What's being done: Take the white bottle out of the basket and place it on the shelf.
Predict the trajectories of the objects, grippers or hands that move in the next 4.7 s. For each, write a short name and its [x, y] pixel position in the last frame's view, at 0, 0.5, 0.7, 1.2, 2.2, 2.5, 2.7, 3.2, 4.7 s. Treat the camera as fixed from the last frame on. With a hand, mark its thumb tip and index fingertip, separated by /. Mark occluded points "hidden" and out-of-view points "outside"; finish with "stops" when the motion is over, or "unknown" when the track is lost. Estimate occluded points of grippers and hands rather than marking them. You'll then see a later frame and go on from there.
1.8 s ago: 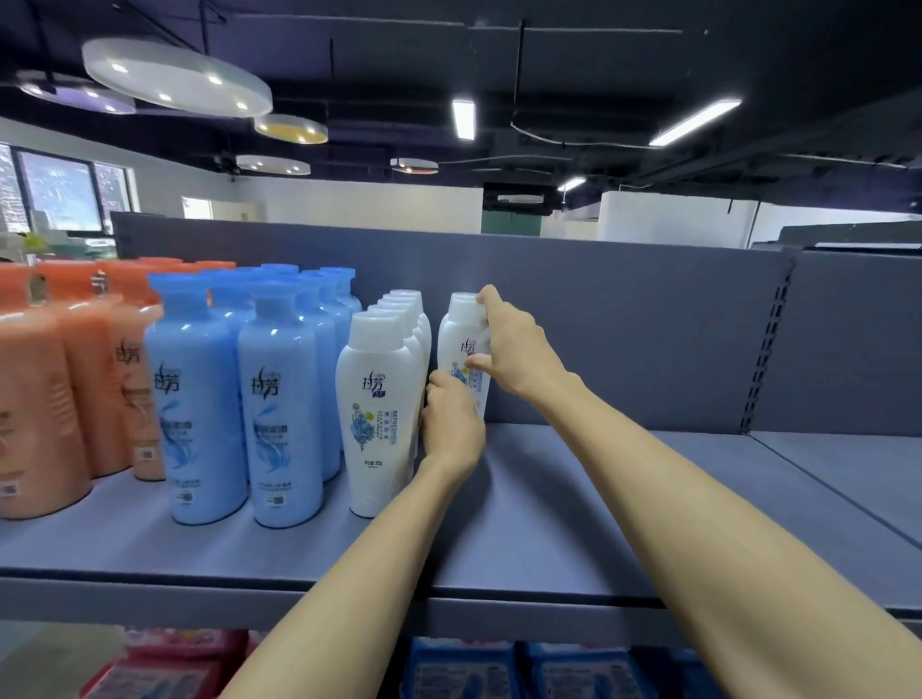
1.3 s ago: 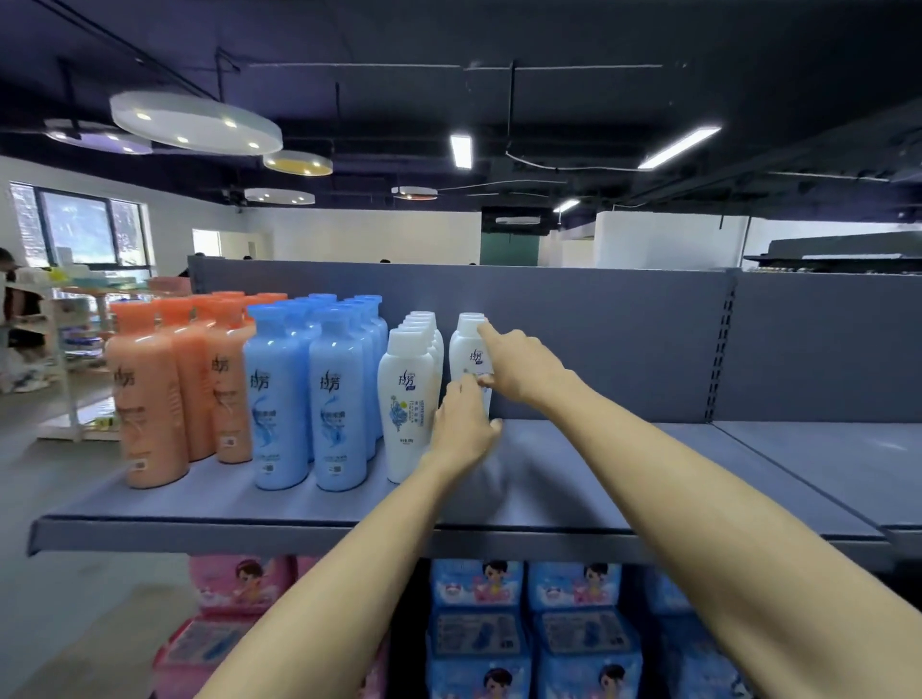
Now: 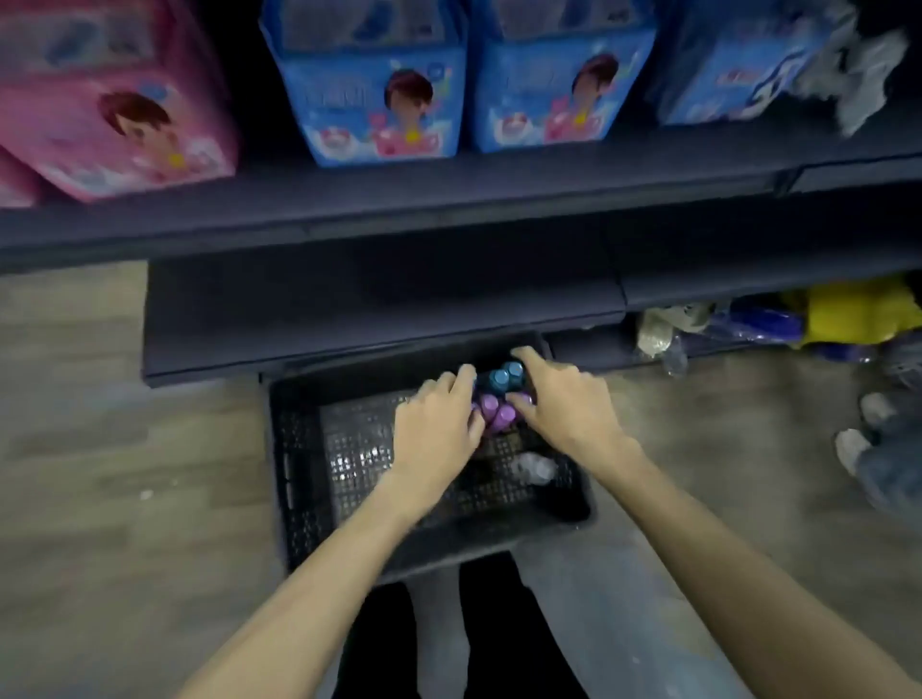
white shampoo bottle: [533, 468] [533, 468] [533, 468] [515, 467] [415, 239] outside hidden hidden hidden
left hand: [476, 420]/[463, 379] [476, 490]/[468, 458] [470, 487]/[465, 462] [468, 498]/[465, 471] [412, 285]/[391, 230] outside unknown
right hand: [507, 392]/[517, 348] [543, 466]/[535, 446] [542, 469]/[533, 454] [537, 471]/[525, 452] [420, 216]/[382, 110] unknown

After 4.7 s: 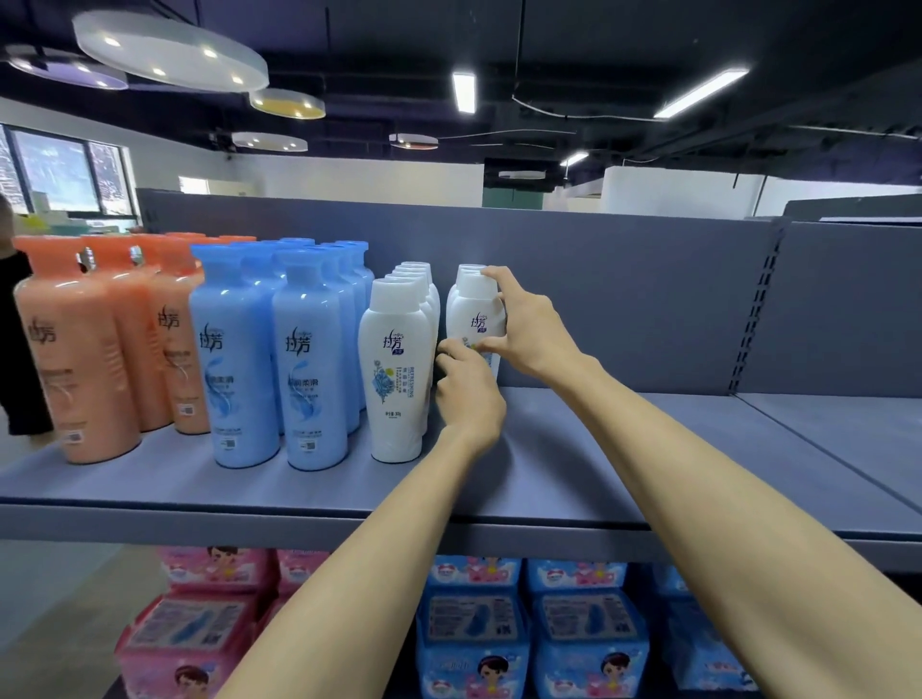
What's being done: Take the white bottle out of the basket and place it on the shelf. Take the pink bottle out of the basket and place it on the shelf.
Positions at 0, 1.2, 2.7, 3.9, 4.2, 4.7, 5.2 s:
pink shampoo bottle: hidden hidden outside outside outside [543, 570] [567, 428]
pink shampoo bottle: hidden hidden outside outside outside [659, 562] [675, 422]
left hand: [472, 377]/[442, 348] [485, 661]/[475, 584] outside outside outside [595, 584]/[549, 533] [614, 407]/[572, 377]
right hand: [479, 345]/[481, 274] [517, 615]/[534, 536] outside outside outside [747, 510]/[701, 454] [707, 348]/[676, 321]

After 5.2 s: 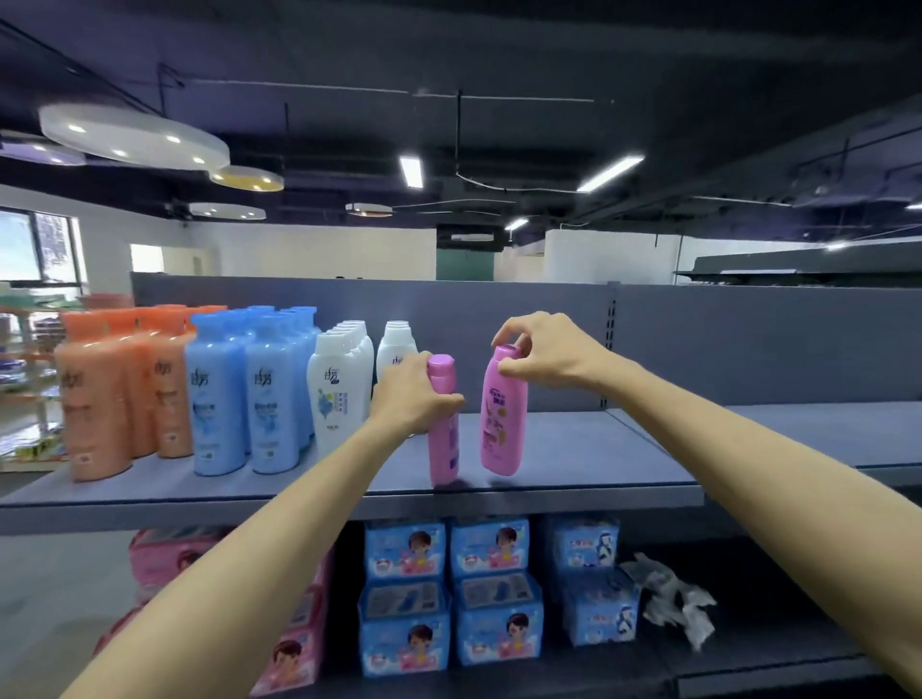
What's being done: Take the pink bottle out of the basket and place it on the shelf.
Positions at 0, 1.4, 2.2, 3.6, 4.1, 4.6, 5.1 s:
pink shampoo bottle: [442, 421] [445, 419] [444, 405] [445, 368] stops
pink shampoo bottle: [504, 411] [494, 414] [494, 408] [487, 380] [463, 380] [451, 379] [448, 378]
left hand: [461, 401]/[440, 386] [456, 454]/[464, 437] [462, 429]/[430, 411] [463, 388]/[436, 380] [450, 400]/[434, 389] [451, 404]/[441, 398] [428, 418]/[418, 408]
right hand: [505, 363]/[494, 349] [496, 428]/[504, 394] [495, 428]/[504, 401] [490, 395]/[496, 379] [466, 396]/[470, 378] [454, 394]/[458, 377] [449, 413]/[460, 386]

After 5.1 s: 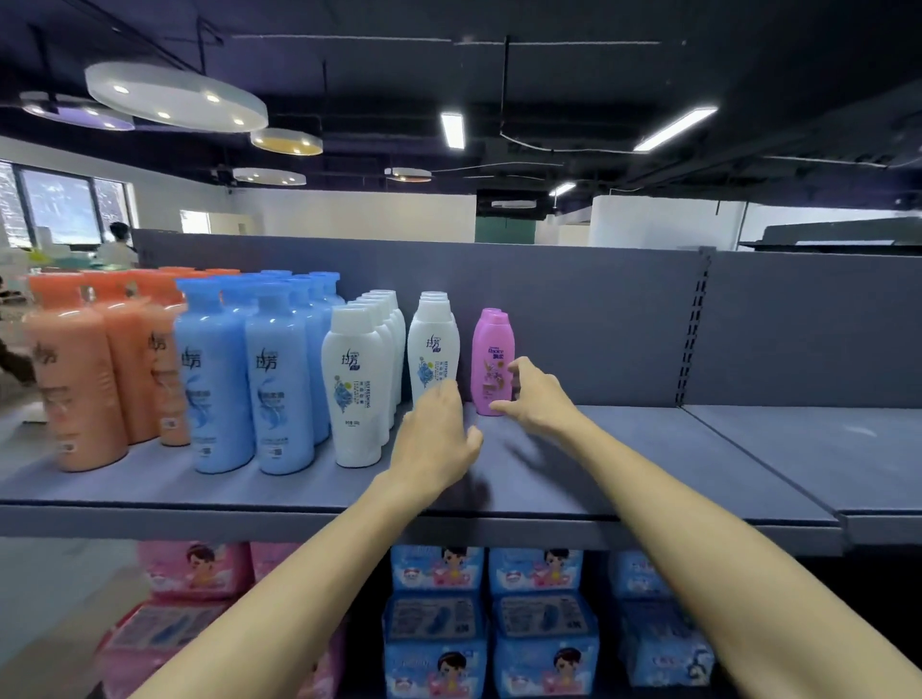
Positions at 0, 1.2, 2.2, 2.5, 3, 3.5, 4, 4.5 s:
left hand: [469, 419]/[457, 406] outside outside outside outside outside outside outside
right hand: [494, 408]/[508, 375] outside outside outside outside outside outside outside

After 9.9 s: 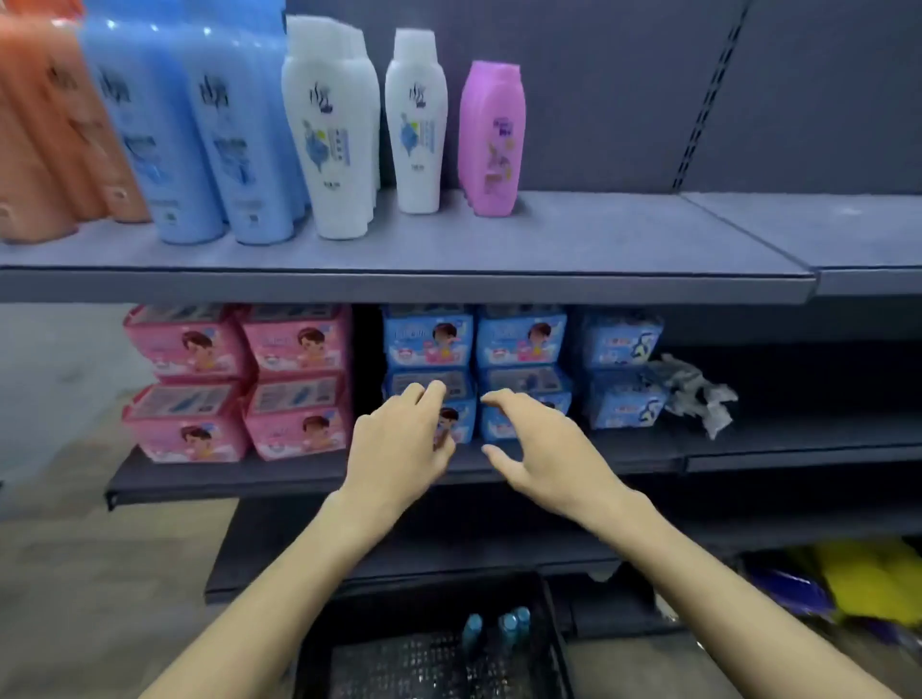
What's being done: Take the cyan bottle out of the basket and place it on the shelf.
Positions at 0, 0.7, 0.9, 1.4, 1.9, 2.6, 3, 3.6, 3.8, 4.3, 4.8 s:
cyan shampoo bottle: [471, 633] [471, 633] [471, 633] [472, 631] [478, 634] [466, 600] [460, 497] [484, 230] [493, 155] [557, 168] [553, 168]
cyan shampoo bottle: [507, 631] [507, 631] [507, 631] [501, 634] [502, 635] [495, 593] [498, 492] [533, 201] [549, 139] [611, 170] [603, 172]
left hand: [453, 430]/[440, 394] [461, 662]/[456, 633] [476, 647]/[473, 612] [476, 645]/[476, 609] [476, 648]/[470, 621] [470, 614]/[466, 588] [463, 510]/[463, 479] [485, 247]/[487, 199] [490, 166]/[493, 119] [559, 173]/[549, 141] [552, 204]/[550, 162]
right hand: [483, 446]/[483, 394] [506, 660]/[519, 623] [511, 657]/[513, 619] [503, 645]/[504, 621] [502, 640]/[507, 614] [498, 598]/[498, 568] [503, 489]/[502, 452] [538, 163]/[532, 91] [562, 77]/[559, 7] [634, 121]/[629, 73] [610, 192]/[614, 154]

